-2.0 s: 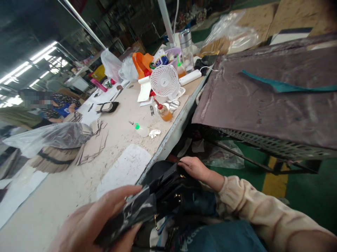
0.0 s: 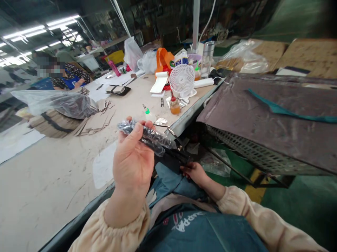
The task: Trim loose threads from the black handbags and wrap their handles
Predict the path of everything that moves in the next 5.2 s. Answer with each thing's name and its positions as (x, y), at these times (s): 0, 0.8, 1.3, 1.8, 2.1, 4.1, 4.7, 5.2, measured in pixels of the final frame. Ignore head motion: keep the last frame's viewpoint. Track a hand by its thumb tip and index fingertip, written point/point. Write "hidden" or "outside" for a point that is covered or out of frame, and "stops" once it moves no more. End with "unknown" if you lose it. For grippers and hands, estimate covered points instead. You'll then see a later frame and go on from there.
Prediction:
black handbag with plastic-wrapped handles: (170, 154) (174, 153) (176, 150) (179, 146) (177, 142) (156, 159) (154, 161) (113, 154)
left hand: (142, 125)/(135, 121) (142, 125)/(138, 120) (141, 120)/(148, 108) (154, 111)/(166, 101) (158, 105)/(162, 97) unknown
right hand: (179, 167)/(184, 172) (191, 164)/(188, 166) (184, 161)/(183, 163) (185, 164)/(188, 168) (191, 155)/(188, 166) (194, 167)/(190, 168) (189, 160)/(191, 168) (135, 117)/(141, 121)

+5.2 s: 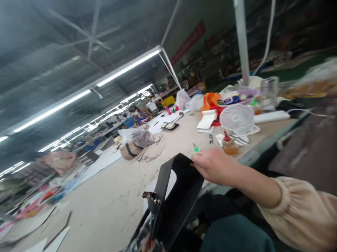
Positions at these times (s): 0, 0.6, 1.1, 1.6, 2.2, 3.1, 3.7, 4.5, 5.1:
black handbag with plastic-wrapped handles: (174, 200) (165, 194) (159, 189) (159, 187) (165, 185) (168, 187) stops
right hand: (195, 164)/(199, 168) (153, 162)/(156, 161) (152, 166)/(149, 159) (157, 164)/(153, 159) (160, 158)/(161, 159) (162, 158)/(165, 161) (165, 162)/(163, 162) (165, 161)/(166, 162) (164, 159)/(169, 162)

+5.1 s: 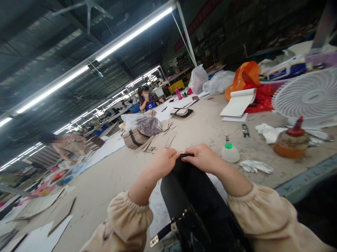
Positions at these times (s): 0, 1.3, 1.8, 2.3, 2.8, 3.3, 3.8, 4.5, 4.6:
black handbag with plastic-wrapped handles: (196, 206) (188, 198) (185, 201) (168, 235) (175, 211) (175, 194) (187, 215) (194, 249) (194, 248)
right hand: (183, 159)/(189, 163) (188, 158)/(192, 164) (192, 164)/(194, 168) (210, 212)/(219, 224) (212, 207)/(203, 201) (205, 192)/(201, 188) (208, 210)/(201, 189) (213, 198)/(204, 189) (213, 196)/(205, 188)

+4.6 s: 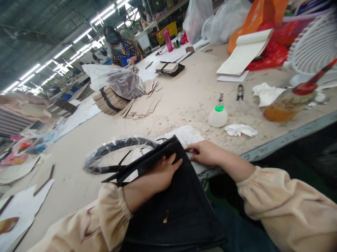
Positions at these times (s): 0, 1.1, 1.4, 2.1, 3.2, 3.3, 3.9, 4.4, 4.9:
black handbag with plastic-wrapped handles: (168, 200) (171, 191) (167, 189) (167, 178) (170, 179) (173, 180) (177, 179) stops
left hand: (167, 173)/(182, 161) (179, 161)/(186, 155) (183, 153)/(186, 152) (176, 150)/(177, 145) (175, 149)/(176, 146) (175, 149)/(176, 146) (176, 149)/(174, 144) stops
right hand: (192, 158)/(185, 152) (193, 156)/(191, 153) (193, 157)/(192, 153) (192, 149)/(191, 148) (180, 149)/(181, 150) (181, 149)/(182, 149) (178, 150)/(183, 153) (180, 149)/(183, 151) (181, 147)/(183, 149)

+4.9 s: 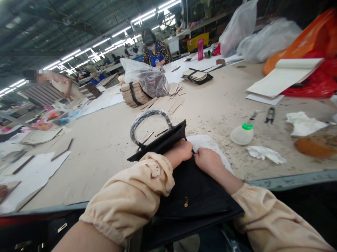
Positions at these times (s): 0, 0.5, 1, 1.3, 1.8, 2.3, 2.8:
black handbag with plastic-wrapped handles: (187, 184) (186, 183) (186, 183) (183, 183) (179, 183) (180, 179) (177, 176)
left hand: (193, 154)/(188, 151) (195, 153)/(191, 151) (196, 153)/(191, 151) (196, 152)/(191, 152) (195, 156)/(191, 156) (193, 152)/(192, 151) (189, 149)/(192, 143)
right hand: (197, 154)/(198, 157) (203, 154)/(199, 154) (201, 162)/(196, 160) (204, 160)/(197, 159) (207, 157)/(200, 152) (207, 157)/(197, 152) (199, 158)/(193, 150)

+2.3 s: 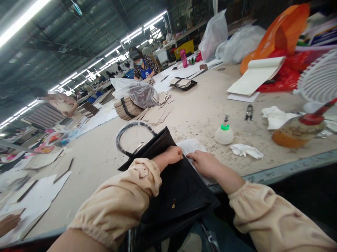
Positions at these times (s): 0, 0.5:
left hand: (183, 157)/(181, 156) (179, 155)/(181, 148)
right hand: (194, 161)/(186, 156) (187, 163)/(182, 156)

